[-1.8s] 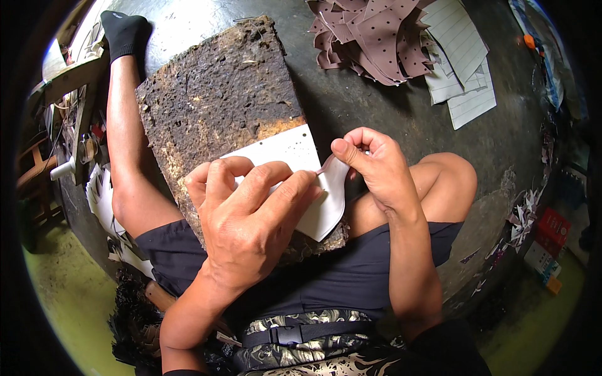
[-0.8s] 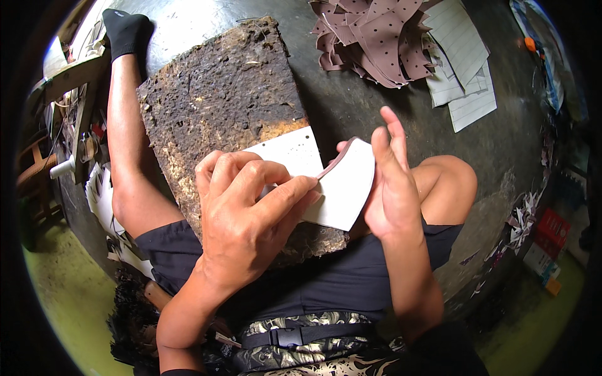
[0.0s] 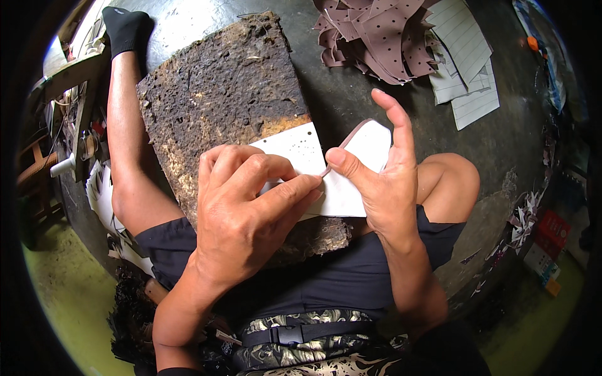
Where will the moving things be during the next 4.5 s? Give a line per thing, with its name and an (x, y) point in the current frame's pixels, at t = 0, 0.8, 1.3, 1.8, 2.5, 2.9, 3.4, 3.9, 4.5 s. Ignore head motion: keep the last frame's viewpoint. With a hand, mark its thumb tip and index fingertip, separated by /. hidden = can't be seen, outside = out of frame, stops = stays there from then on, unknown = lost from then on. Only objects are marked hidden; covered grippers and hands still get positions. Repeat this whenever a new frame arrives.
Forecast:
white and mauve leather piece: (344, 186) (348, 178) (349, 169) (353, 164) (360, 161) (334, 190) (336, 191) (337, 190) (356, 179)
left hand: (306, 198)/(312, 180) (298, 200)/(312, 181) (303, 200)/(311, 180) (304, 198)/(311, 177) (310, 192)/(312, 178) (314, 192)/(313, 177) (311, 192)/(310, 176) (314, 191)/(309, 177) (324, 194)/(316, 157)
right hand: (326, 152)/(368, 95) (323, 152)/(348, 86) (327, 146)/(347, 82) (331, 141)/(351, 82) (345, 142)/(355, 98) (326, 163)/(330, 159) (327, 163)/(330, 167) (330, 163)/(334, 160) (363, 162)/(374, 163)

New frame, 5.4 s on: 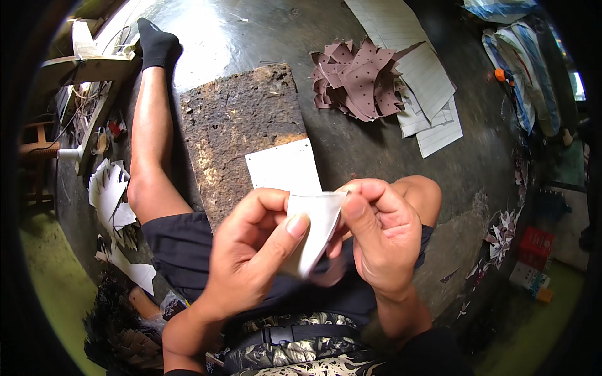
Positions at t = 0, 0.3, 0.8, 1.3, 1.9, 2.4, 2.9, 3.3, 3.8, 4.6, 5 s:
white and mauve leather piece: (315, 230) (276, 213) (299, 193) (310, 189) (313, 190) (315, 187) (309, 191) (293, 214) (300, 217) (315, 214) (322, 208)
left hand: (298, 218)/(300, 205) (283, 205)/(275, 189) (301, 189)/(303, 175) (300, 190)/(309, 171) (300, 193)/(312, 173) (306, 187)/(308, 171) (303, 193)/(307, 173) stops
right hand: (350, 201)/(334, 194) (315, 200)/(322, 169) (317, 178)/(316, 173) (316, 163)/(314, 169) (316, 164)/(314, 172) (314, 156)/(311, 169) (317, 155)/(314, 168) (321, 152)/(318, 165) (323, 151)/(322, 163) (328, 148)/(330, 160) (331, 147)/(334, 158)

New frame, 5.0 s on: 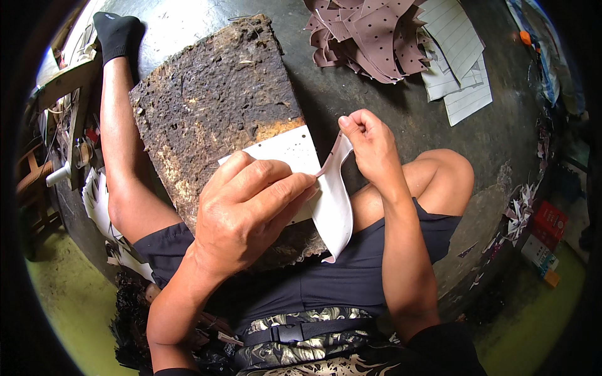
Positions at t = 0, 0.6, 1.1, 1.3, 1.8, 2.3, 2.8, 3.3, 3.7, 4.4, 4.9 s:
white and mauve leather piece: (332, 202) (346, 177) (469, 57) outside hidden hidden hidden hidden hidden hidden hidden
white and mauve leather piece: hidden hidden hidden hidden hidden (111, 257) (295, 246) (284, 239) (285, 246) (292, 240) (292, 236)
left hand: (300, 195)/(307, 177) (306, 195)/(315, 178) (306, 210)/(315, 189) (236, 240)/(227, 224) (122, 194)/(116, 180) (103, 252)/(99, 239) (311, 192)/(304, 175) (259, 252)/(240, 222) (317, 191)/(310, 167) (309, 197)/(313, 174) (306, 190)/(308, 171)
right hand: (340, 116)/(345, 129) (411, 134)/(388, 121) (477, 63)/(489, 52) (425, 22)/(427, 5) (407, 109)/(408, 89) (395, 158)/(391, 135) (325, 177)/(319, 168) (337, 164)/(332, 159) (321, 171)/(318, 160) (322, 154)/(316, 161) (322, 150)/(313, 159)

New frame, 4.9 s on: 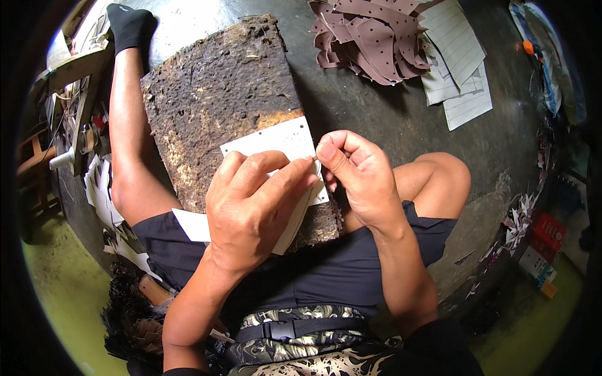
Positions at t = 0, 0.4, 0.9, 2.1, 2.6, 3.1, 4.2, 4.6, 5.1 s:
white and mauve leather piece: (287, 226) (287, 224) (290, 218) (302, 207) (308, 201) (314, 199) (322, 183) (330, 174) (340, 148)
left hand: (303, 181)/(305, 161) (306, 179)/(304, 163) (308, 179)/(305, 164) (307, 179)/(305, 163) (308, 181)/(304, 164) (307, 182)/(303, 168) (290, 183)/(296, 166) (290, 181)/(295, 163) (309, 182)/(308, 165)
right hand: (320, 143)/(312, 153) (316, 143)/(312, 152) (328, 140)/(317, 150) (311, 147)/(314, 153) (318, 140)/(319, 149) (319, 136)/(326, 145) (320, 130)/(335, 130) (325, 121)/(340, 121) (355, 154)/(392, 122)

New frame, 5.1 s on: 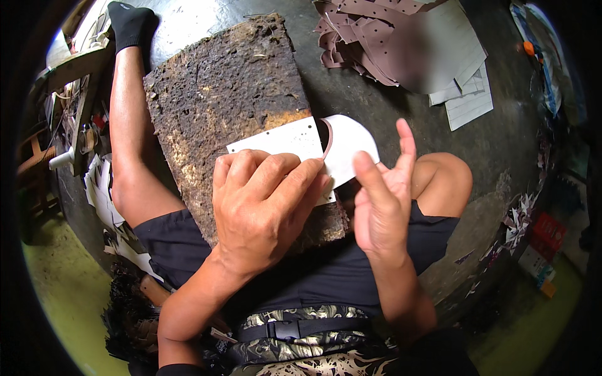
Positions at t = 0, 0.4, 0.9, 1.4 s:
white and mauve leather piece: (346, 149) (354, 138) stops
right hand: (362, 154)/(396, 122) (327, 145)/(371, 103) (330, 140)/(367, 108) (338, 134)/(371, 109)

